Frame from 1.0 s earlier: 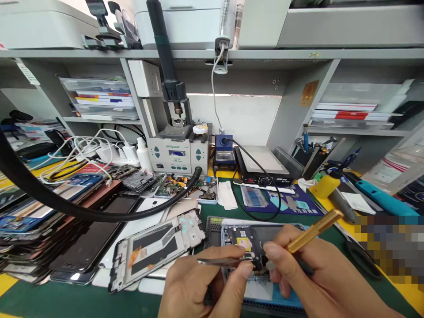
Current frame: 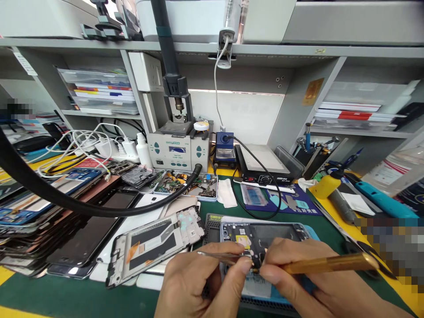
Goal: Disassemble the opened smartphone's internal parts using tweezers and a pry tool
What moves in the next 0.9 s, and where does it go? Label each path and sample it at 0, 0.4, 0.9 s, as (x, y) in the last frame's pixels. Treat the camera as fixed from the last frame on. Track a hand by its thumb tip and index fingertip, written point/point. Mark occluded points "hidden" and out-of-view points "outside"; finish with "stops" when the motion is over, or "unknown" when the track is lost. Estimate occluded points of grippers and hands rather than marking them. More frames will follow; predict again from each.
gold-handled pry tool: (318, 264) (308, 246) (304, 243)
left hand: (234, 258)/(238, 274) (235, 256)/(241, 257) (235, 259)/(240, 259)
right hand: (256, 256)/(266, 274) (260, 249)/(274, 279) (264, 251)/(279, 283)

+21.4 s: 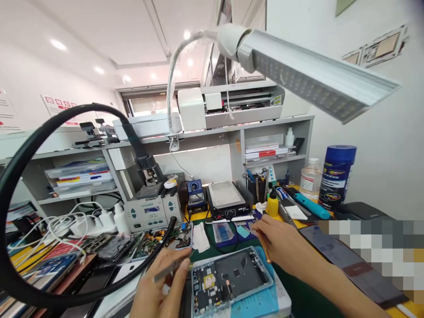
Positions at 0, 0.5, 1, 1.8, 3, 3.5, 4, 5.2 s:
metal tweezers: (168, 269) (212, 242) (219, 238) stops
gold-handled pry tool: (260, 240) (237, 247) hidden hidden hidden hidden hidden hidden
opened light-blue smartphone: (230, 278) (230, 278) (226, 271) (213, 235) (212, 250) (215, 261) (217, 260) (224, 267)
left hand: (190, 253)/(195, 252) (213, 250)/(209, 238) (211, 309)/(211, 258) (218, 247)/(220, 223) (208, 275)/(213, 224) (205, 282)/(211, 227) (209, 281)/(210, 227) (210, 291)/(213, 229)
right hand: (253, 234)/(254, 235) (246, 238)/(246, 231) (239, 315)/(218, 250) (205, 268)/(208, 236) unknown

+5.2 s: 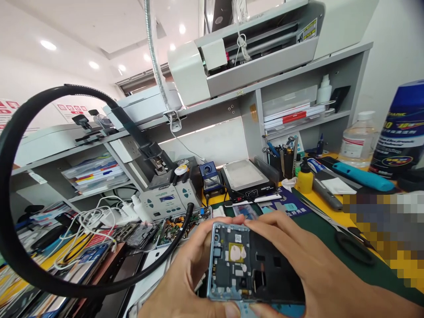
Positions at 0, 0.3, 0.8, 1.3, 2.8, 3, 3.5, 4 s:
left hand: (243, 314)/(235, 222) (247, 307)/(234, 220) (241, 300)/(225, 217) (242, 296)/(227, 219) (238, 295)/(235, 224) (238, 294)/(235, 224) (242, 291)/(235, 221) (242, 290)/(235, 222)
right hand: (262, 289)/(240, 230) (261, 287)/(243, 225) (274, 273)/(250, 224) (272, 275)/(251, 228) (274, 276)/(250, 228) (276, 277)/(251, 228) (273, 277)/(250, 229) (273, 278)/(252, 233)

